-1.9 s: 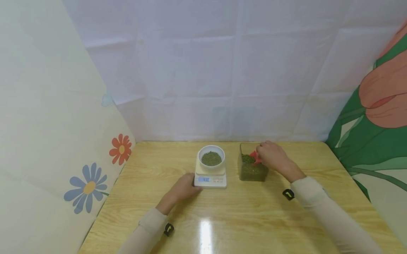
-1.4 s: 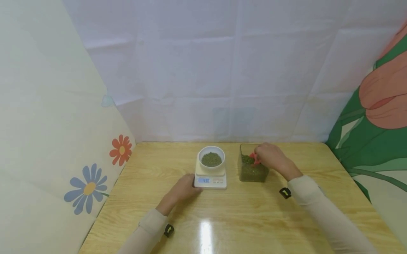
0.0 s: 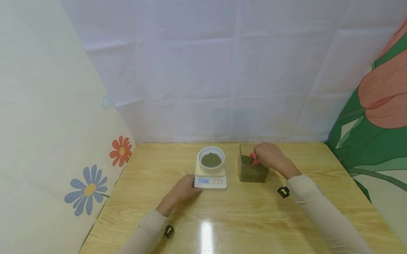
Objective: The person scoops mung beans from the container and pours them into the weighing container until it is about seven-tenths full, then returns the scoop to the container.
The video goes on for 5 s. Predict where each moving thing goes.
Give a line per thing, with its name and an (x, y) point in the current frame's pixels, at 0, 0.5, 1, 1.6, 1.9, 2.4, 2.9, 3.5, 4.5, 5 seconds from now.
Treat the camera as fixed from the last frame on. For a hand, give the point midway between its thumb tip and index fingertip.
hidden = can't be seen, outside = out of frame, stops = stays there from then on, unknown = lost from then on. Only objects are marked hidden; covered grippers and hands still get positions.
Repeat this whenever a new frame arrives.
right hand: (260, 161) (261, 159) (259, 158) (258, 157) (257, 157) (256, 155) (257, 154) (259, 153) (262, 153) (263, 152)

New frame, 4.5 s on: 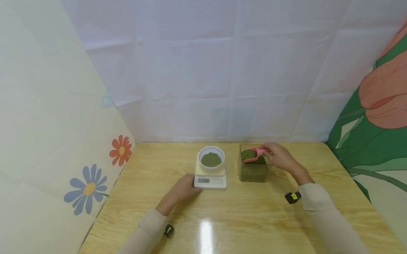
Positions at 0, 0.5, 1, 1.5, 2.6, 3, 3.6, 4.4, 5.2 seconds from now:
pink plastic scoop: (253, 154) (253, 153) (254, 153) (254, 153) (255, 151) (255, 150) (256, 148) (254, 146) (248, 143)
right hand: (262, 152) (263, 152) (265, 151) (264, 151) (266, 149) (268, 148) (268, 147) (266, 145) (259, 142)

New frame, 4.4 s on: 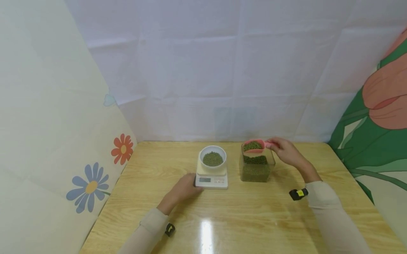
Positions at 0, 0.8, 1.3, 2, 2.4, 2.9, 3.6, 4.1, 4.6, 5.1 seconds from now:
pink plastic scoop: (256, 146) (250, 143) (245, 143) (240, 142) (238, 142) (234, 143) (230, 146) (228, 147) stops
right hand: (268, 145) (261, 142) (257, 142) (252, 141) (250, 141) (246, 143) (242, 145) (240, 146) stops

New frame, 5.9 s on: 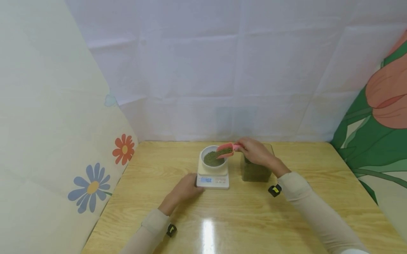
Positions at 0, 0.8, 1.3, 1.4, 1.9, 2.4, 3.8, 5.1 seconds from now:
pink plastic scoop: (227, 150) (227, 149) (227, 149) (227, 149) (227, 149) (228, 149) (231, 149) (245, 147)
right hand: (237, 149) (237, 148) (237, 147) (237, 147) (237, 147) (237, 147) (240, 148) (256, 147)

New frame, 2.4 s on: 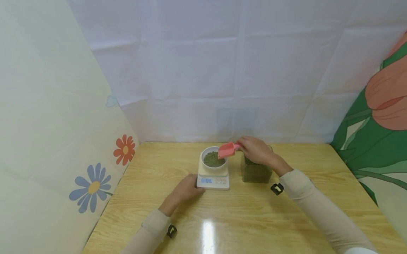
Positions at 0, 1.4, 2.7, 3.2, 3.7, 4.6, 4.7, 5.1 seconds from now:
pink plastic scoop: (228, 150) (232, 150) (246, 147) (252, 147) (258, 146) (263, 154) stops
right hand: (238, 148) (240, 149) (256, 147) (264, 147) (270, 146) (274, 153) (272, 154) (271, 155)

